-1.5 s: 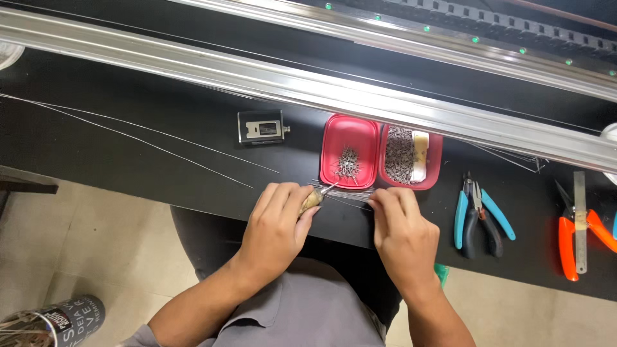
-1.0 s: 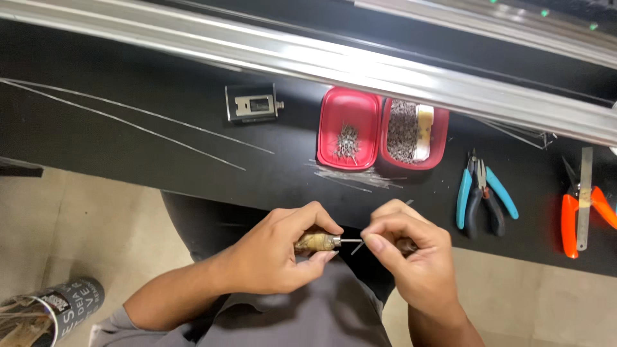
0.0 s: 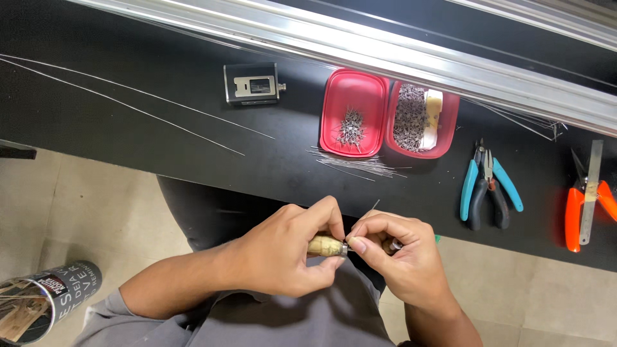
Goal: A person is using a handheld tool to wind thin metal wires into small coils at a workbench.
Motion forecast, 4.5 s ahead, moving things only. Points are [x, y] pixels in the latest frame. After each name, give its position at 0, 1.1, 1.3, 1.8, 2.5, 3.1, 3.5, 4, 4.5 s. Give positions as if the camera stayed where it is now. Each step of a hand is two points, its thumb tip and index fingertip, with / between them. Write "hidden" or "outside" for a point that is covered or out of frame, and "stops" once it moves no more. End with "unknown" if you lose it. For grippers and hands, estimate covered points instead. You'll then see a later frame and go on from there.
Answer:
wooden-handled coiling tool with metal rod: [327, 247] [319, 245] [329, 248] [334, 253] [331, 252] [314, 167] [303, 190] [321, 226] [331, 239]
short wooden winding handle with metal collar: [389, 244] [359, 249] [368, 250] [367, 251] [367, 250] [404, 203] [401, 216] [397, 234] [374, 225]
short thin metal wire: [359, 223] [355, 223] [355, 223] [354, 271] [344, 251] [333, 166] hidden hidden hidden
short thin metal wire: hidden hidden hidden hidden hidden hidden hidden [383, 217] [357, 207]
left hand: [336, 262]/[333, 239] [327, 260]/[334, 248] [328, 261]/[338, 243] [334, 263]/[340, 253] [327, 259]/[329, 255] [319, 174]/[337, 159] [312, 202]/[319, 177] [326, 243]/[329, 223] [333, 251]/[347, 218]
right hand: [352, 240]/[354, 246] [365, 254]/[368, 246] [370, 262]/[368, 237] [385, 248]/[366, 254] [362, 257]/[368, 238] [384, 186]/[381, 174] [378, 167]/[376, 167] [360, 228]/[361, 231] [351, 226]/[358, 235]

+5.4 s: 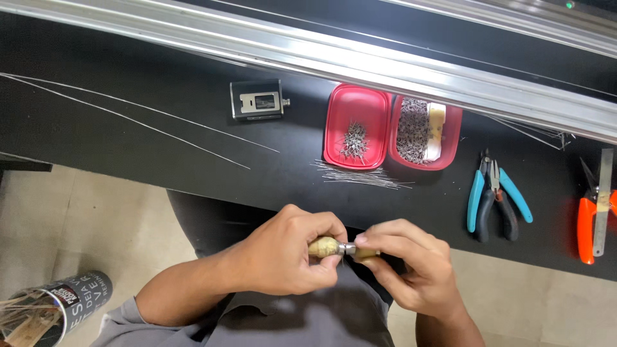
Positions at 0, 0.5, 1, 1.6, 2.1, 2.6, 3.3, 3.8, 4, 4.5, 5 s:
wooden-handled coiling tool with metal rod: [324, 248] [335, 249] [331, 250] [331, 249] [332, 250] [319, 165] [332, 242] [335, 255] [337, 262] [341, 266] [327, 248]
short wooden winding handle with metal collar: [364, 251] [369, 248] [368, 249] [366, 247] [394, 252] [400, 244] [408, 235] [399, 231] [397, 230] [394, 229] [395, 250]
left hand: [332, 263]/[340, 249] [331, 258]/[346, 252] [333, 261]/[353, 244] [334, 261]/[352, 234] [333, 255]/[344, 237] [326, 173]/[349, 143] [341, 259]/[341, 240] [340, 270]/[345, 251] [339, 276]/[346, 257] [341, 274]/[358, 257] [332, 262]/[344, 245]
right hand: [368, 256]/[362, 244] [358, 263]/[371, 224] [382, 244]/[374, 260] [376, 246]/[372, 261] [388, 262]/[389, 248] [384, 186]/[384, 180] [378, 220]/[377, 227] [367, 220]/[368, 227] [367, 221]/[367, 229] [362, 223]/[365, 232] [393, 259]/[394, 256]

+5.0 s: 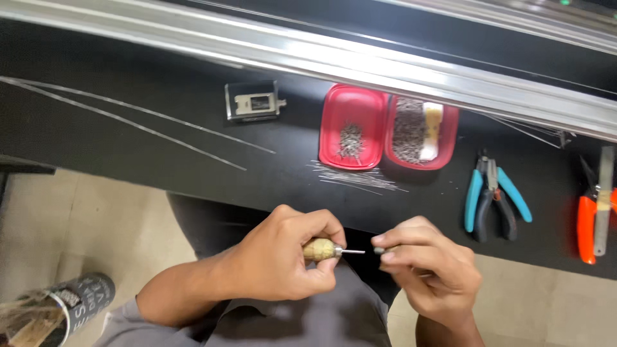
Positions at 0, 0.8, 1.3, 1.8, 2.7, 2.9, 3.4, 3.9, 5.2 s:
wooden-handled coiling tool with metal rod: [320, 250] [334, 256] [338, 257] [334, 256] [324, 215] [323, 181] [322, 220] [329, 235] [329, 242]
short wooden winding handle with metal collar: [388, 252] [374, 259] [374, 255] [370, 257] [414, 217] [416, 219] [422, 225] [428, 231] [389, 237]
short thin metal wire: [356, 247] [352, 268] [356, 258] [354, 269] [347, 212] hidden hidden hidden hidden
short thin metal wire: hidden hidden hidden hidden hidden hidden hidden [400, 206] [359, 217]
left hand: [326, 264]/[337, 246] [336, 268]/[348, 259] [335, 266]/[336, 265] [335, 271]/[357, 237] [329, 219]/[345, 208] [330, 187]/[352, 172] [333, 230]/[332, 217] [337, 252]/[335, 234] [338, 256]/[337, 236]
right hand: [386, 260]/[387, 258] [368, 264]/[372, 253] [389, 257]/[366, 253] [382, 252]/[380, 265] [405, 228]/[392, 215] [379, 200]/[377, 189] [399, 194]/[394, 189] [396, 208]/[396, 220] [356, 227]/[355, 236]

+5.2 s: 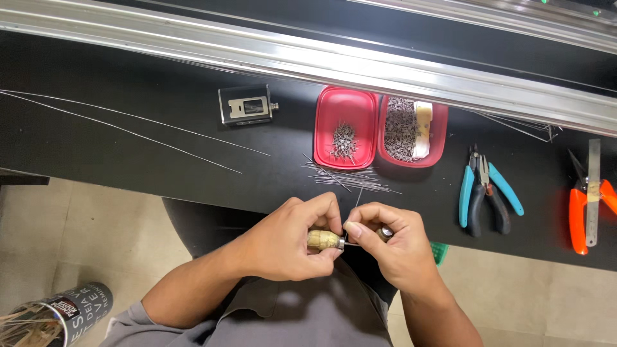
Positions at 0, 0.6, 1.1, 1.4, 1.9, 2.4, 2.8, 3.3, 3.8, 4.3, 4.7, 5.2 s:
wooden-handled coiling tool with metal rod: [324, 240] [326, 241] [328, 248] [338, 257] [333, 253] [333, 255] [330, 250] [314, 234] [296, 173] [299, 217] [300, 208] [308, 228]
short wooden winding handle with metal collar: [383, 233] [399, 225] [407, 254] [383, 265] [373, 256] [370, 251] [368, 246] [404, 226] [395, 228] [388, 229] [373, 238] [391, 240]
short thin metal wire: [353, 214] [360, 233] [357, 256] [364, 297] [358, 230] [354, 258] [348, 247] hidden hidden hidden hidden hidden
short thin metal wire: hidden hidden hidden hidden hidden hidden hidden hidden hidden [352, 189] [340, 217] [353, 219]
left hand: [334, 254]/[331, 234] [332, 253]/[345, 242] [335, 261]/[344, 256] [346, 271]/[353, 266] [340, 266]/[344, 235] [331, 261]/[334, 261] [329, 259]/[327, 257] [316, 244]/[327, 222] [305, 185]/[322, 137] [327, 227]/[331, 194] [333, 208]/[329, 209] [327, 244]/[335, 208]
right hand: [350, 224]/[350, 234] [395, 234]/[385, 207] [408, 257]/[401, 249] [390, 258]/[374, 240] [365, 253]/[364, 249] [370, 261]/[364, 224] [362, 253]/[369, 240] [401, 233]/[408, 217] [352, 187]/[349, 185] [366, 212]/[362, 213] [348, 224]/[347, 231] [355, 227]/[355, 226]

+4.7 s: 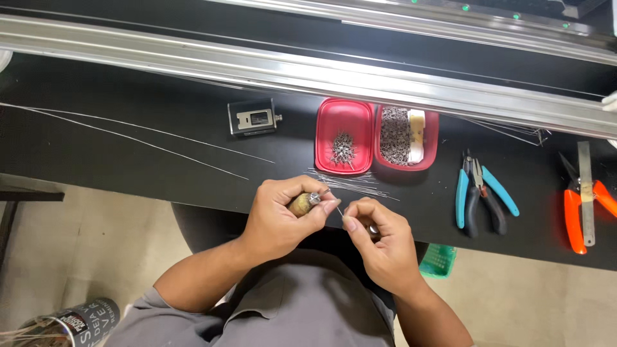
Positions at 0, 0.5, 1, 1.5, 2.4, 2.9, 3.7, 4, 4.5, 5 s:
wooden-handled coiling tool with metal rod: [303, 203] [311, 222] [325, 245] [331, 250] [321, 245] [330, 251] [328, 251] [327, 246] [302, 178] [298, 205]
short wooden winding handle with metal collar: [372, 231] [388, 233] [381, 239] [374, 225] [360, 245] [365, 248] [358, 244] [358, 241] [369, 234] [381, 227]
short thin metal wire: [340, 212] [353, 214] [359, 214] [352, 211] [346, 259] [342, 261] [344, 254] [343, 248] [325, 171] hidden
left hand: [333, 202]/[329, 204] [328, 236]/[335, 202] [334, 259]/[329, 242] [329, 253]/[337, 250] [328, 256]/[336, 244] [332, 259]/[344, 247] [327, 255]/[334, 252] [323, 244]/[320, 244] [309, 186]/[325, 166] [306, 219]/[304, 200]
right hand: [348, 219]/[348, 226] [354, 222]/[354, 221] [347, 237]/[349, 241] [347, 219]/[353, 231] [362, 244]/[358, 236] [363, 252]/[360, 243] [371, 243]/[354, 244] [368, 227]/[372, 253] [366, 199]/[364, 186] [369, 182]/[365, 181]

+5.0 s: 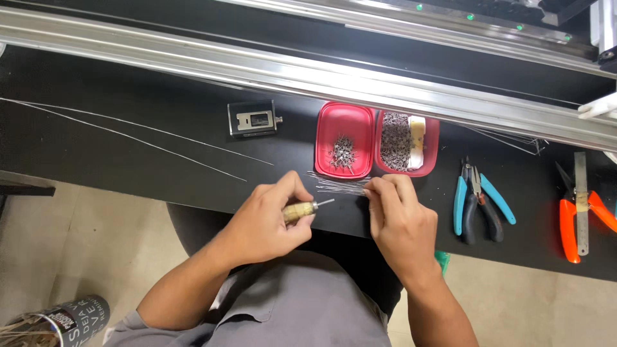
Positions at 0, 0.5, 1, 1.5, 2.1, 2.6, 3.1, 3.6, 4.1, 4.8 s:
wooden-handled coiling tool with metal rod: [300, 210] [310, 231] [317, 253] [320, 265] [310, 252] [319, 260] [318, 253] [321, 257] [325, 254] [292, 179]
short wooden winding handle with metal collar: [385, 236] [397, 229] [377, 240] [374, 244] [369, 250] [357, 260] [354, 249] [354, 251] [357, 249] hidden
short thin metal wire: hidden [375, 212] [349, 229] [344, 236] [331, 261] [342, 289] [338, 239] [339, 264] [340, 252] hidden
left hand: [308, 224]/[306, 205] [318, 242]/[318, 226] [324, 272]/[324, 248] [324, 275]/[346, 248] [316, 266]/[324, 253] [320, 273]/[334, 236] [316, 260]/[319, 258] [317, 261]/[328, 259] [324, 254]/[324, 251] [303, 191]/[308, 164]
right hand: [372, 189]/[368, 187] [378, 207]/[372, 215] [350, 228]/[347, 236] [343, 233]/[342, 242] [364, 262]/[370, 249] [359, 258]/[360, 269] [348, 259]/[354, 230] [364, 244]/[359, 258] [360, 244]/[362, 257] [360, 192]/[361, 188]

